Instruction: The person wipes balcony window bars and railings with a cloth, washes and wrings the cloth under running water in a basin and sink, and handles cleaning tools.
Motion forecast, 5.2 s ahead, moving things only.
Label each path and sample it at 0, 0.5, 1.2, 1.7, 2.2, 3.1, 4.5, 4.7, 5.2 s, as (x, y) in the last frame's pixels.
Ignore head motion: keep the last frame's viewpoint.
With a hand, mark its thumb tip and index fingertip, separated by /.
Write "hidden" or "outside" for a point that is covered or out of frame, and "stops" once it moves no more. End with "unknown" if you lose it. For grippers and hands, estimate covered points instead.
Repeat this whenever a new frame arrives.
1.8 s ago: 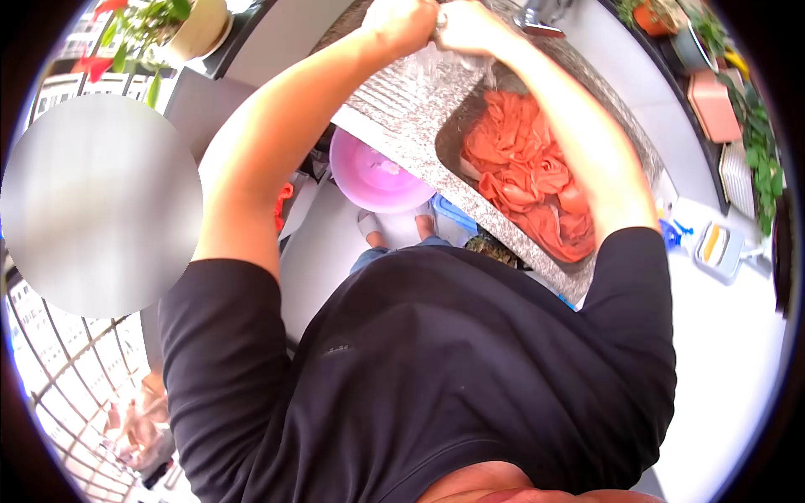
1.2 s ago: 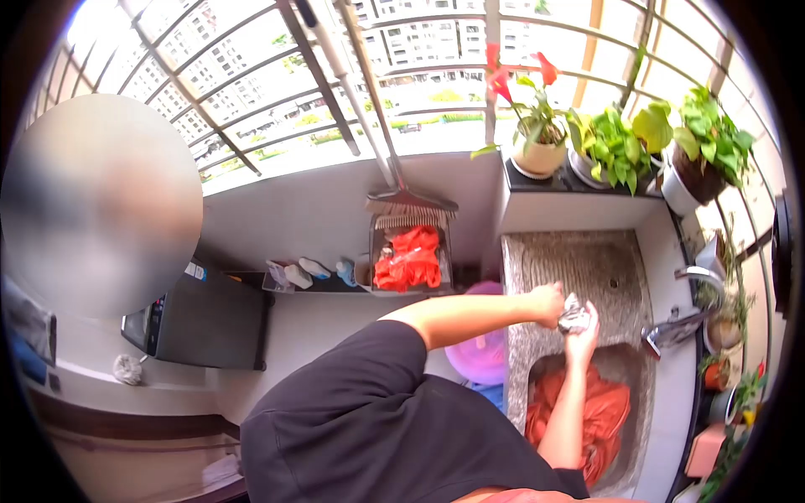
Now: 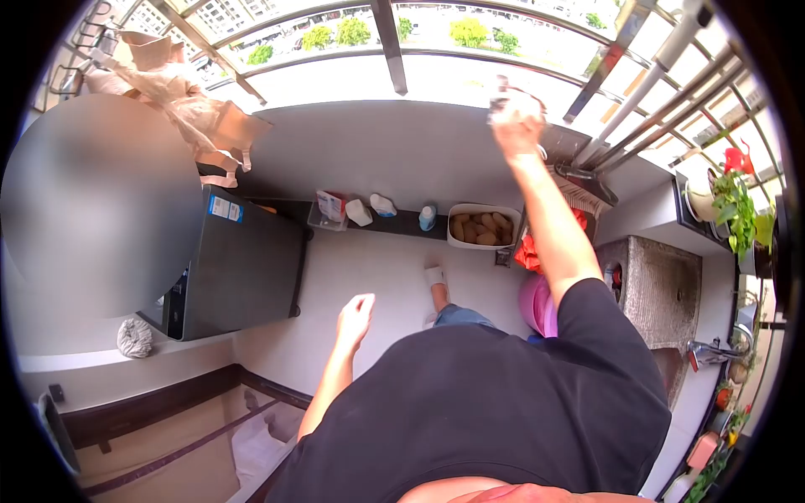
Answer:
grey-white cleaning cloth: (513, 101) (522, 115) (533, 119) (368, 97) (257, 102) (324, 110) (233, 117) (220, 121) (228, 112)
bunch of beige bras: (176, 101) (176, 101) (176, 101) (137, 105) (120, 127) (100, 137) (108, 159) (114, 165) (105, 137)
left hand: (373, 296)/(373, 298) (317, 250)/(311, 247) (295, 117)/(292, 105) (226, 120)/(219, 120) (192, 133)/(173, 125) (113, 149)/(112, 141) (100, 148)/(105, 136) (95, 150)/(101, 139) (123, 142)/(133, 128)
right hand: (499, 97)/(508, 92) (519, 122)/(513, 101) (532, 125)/(528, 109) (384, 98)/(380, 73) (260, 112)/(263, 96) (329, 112)/(317, 99) (238, 121)/(234, 111) (213, 130)/(212, 127) (243, 120)/(227, 116)

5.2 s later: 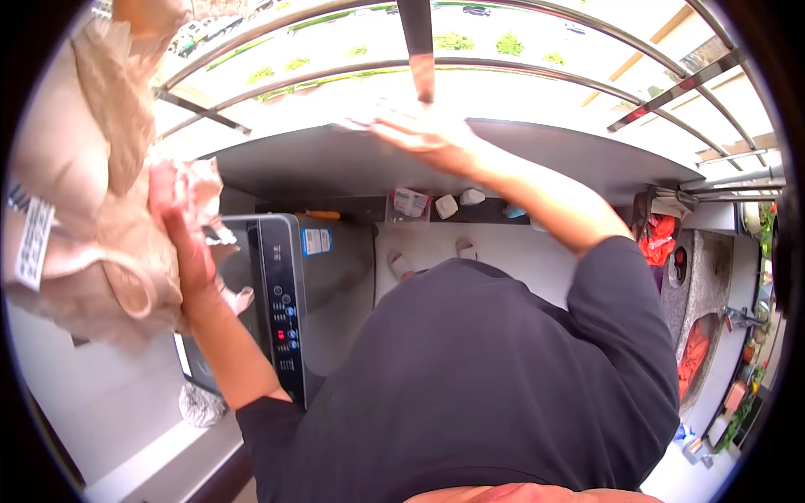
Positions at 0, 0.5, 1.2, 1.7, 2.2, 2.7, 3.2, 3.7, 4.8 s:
grey-white cleaning cloth: (371, 117) (496, 149) (560, 167) (404, 247) (215, 148) (210, 145) (199, 171) (195, 173) (135, 188)
pole with orange grip: (172, 168) (172, 168) (172, 168) (172, 168) (172, 168) (172, 168) (172, 168) (143, 181) (138, 221)
bunch of beige bras: (101, 201) (177, 200) (357, 133) (357, 133) hidden hidden hidden hidden hidden
bunch of grey and dark garments: hidden hidden (187, 231) (183, 197) (112, 291) (95, 317) (79, 308) stops
left hand: (158, 211)/(158, 165) (308, 148)/(289, 122) (233, 303)/(219, 288) (160, 246)/(147, 211) (197, 327)/(184, 217) (164, 285)/(158, 254) (158, 171)/(151, 175) (154, 177)/(152, 181) (150, 218)/(148, 219)
right hand: (404, 132)/(375, 124) (517, 159)/(500, 149) (574, 179)/(554, 167) (425, 247)/(408, 232) (228, 155)/(208, 143) (222, 142)/(204, 140) (180, 174)/(165, 167) (205, 168)/(179, 165) (147, 183)/(135, 187)

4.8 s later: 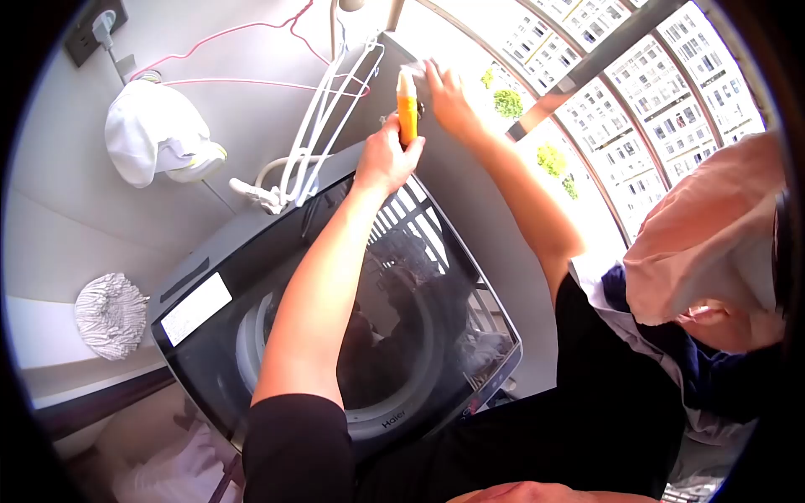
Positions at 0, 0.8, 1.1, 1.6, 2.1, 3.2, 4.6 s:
grey-white cleaning cloth: (425, 70) (475, 52) (453, 24) outside (519, 11) outside hidden
right hand: (443, 96)/(427, 69) (492, 64)/(490, 43) (459, 37)/(462, 27) outside (519, 12)/(544, 16) outside (721, 240)/(742, 232)

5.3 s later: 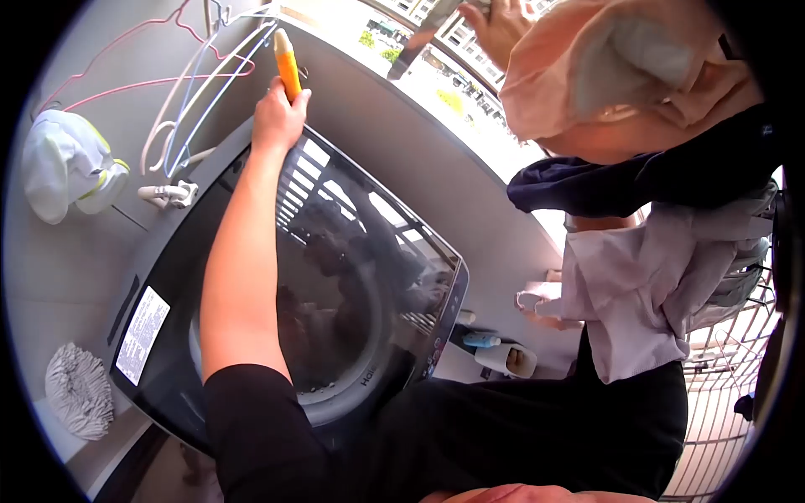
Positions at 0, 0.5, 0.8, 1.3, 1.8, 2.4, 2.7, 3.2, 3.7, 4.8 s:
grey-white cleaning cloth: (473, 13) (491, 89) (438, 48) (526, 314) (578, 366) (627, 344) (681, 286) (648, 199) hidden hidden
bunch of beige bras: (541, 302) (541, 302) (541, 302) (541, 302) (541, 302) (571, 230) (591, 233) (637, 193) (630, 183) (646, 213)
left hand: (308, 89)/(292, 85) (310, 89)/(294, 86) (309, 90)/(291, 86) (317, 98)/(297, 91) (412, 249)/(382, 251) (646, 276)/(646, 263) (640, 291)/(642, 275) (656, 283)/(662, 264) (643, 283)/(647, 262) (649, 284)/(654, 264)
right hand: (539, 34)/(553, 29) (487, 82)/(498, 74) (505, 63)/(516, 56) (491, 323)/(490, 307) (590, 352)/(579, 353) (640, 345)/(638, 329) (667, 297)/(681, 289) (642, 213)/(640, 197) (619, 191)/(620, 180) (587, 212)/(586, 200)

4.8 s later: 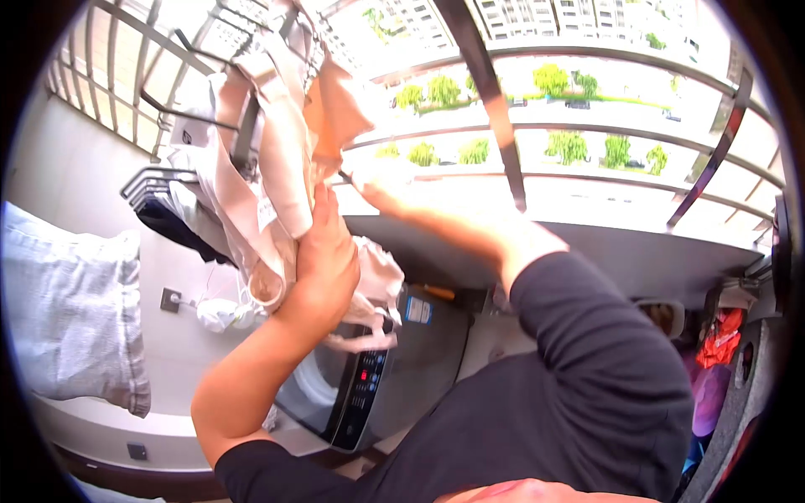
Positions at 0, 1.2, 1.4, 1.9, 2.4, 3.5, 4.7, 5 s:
grey-white cleaning cloth: hidden hidden (377, 76) hidden outside (686, 39) (618, 38) (708, 144)
bunch of beige bras: (296, 201) (281, 212) (294, 209) (328, 187) (392, 165) (387, 200) stops
left hand: (333, 237)/(324, 217) (335, 218)/(293, 146) (335, 204)/(289, 140) (386, 212)/(356, 162) (552, 198)/(529, 156) (500, 336)/(494, 331) (578, 344)/(571, 333) (540, 359)/(532, 351)
right hand: (394, 179)/(389, 171) (290, 137)/(287, 124) (327, 124)/(322, 109) unknown

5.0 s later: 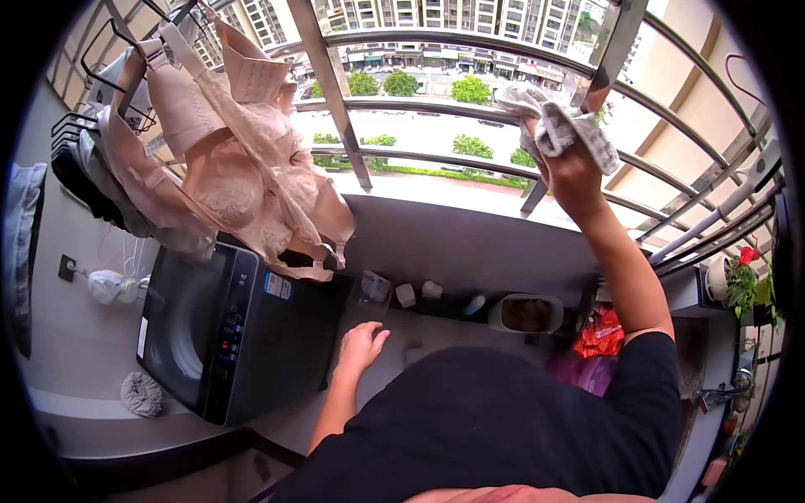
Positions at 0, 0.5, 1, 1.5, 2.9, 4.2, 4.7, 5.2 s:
grey-white cleaning cloth: (556, 123) (422, 101) (461, 99) (421, 149) (583, 191) (662, 220) (658, 165) (684, 195)
left hand: (386, 332)/(379, 325) (432, 324)/(424, 314) (383, 326)/(376, 319) (422, 326)/(416, 317) (531, 312)/(526, 305) (517, 313)/(508, 308) (526, 330)/(516, 325) (545, 331)/(537, 325)
right hand: (533, 144)/(530, 119) (355, 113)/(375, 99) (426, 116)/(426, 100) (412, 155)/(410, 144) (577, 193)/(593, 171) (667, 229)/(662, 212) (624, 176)/(640, 155) (684, 198)/(685, 189)

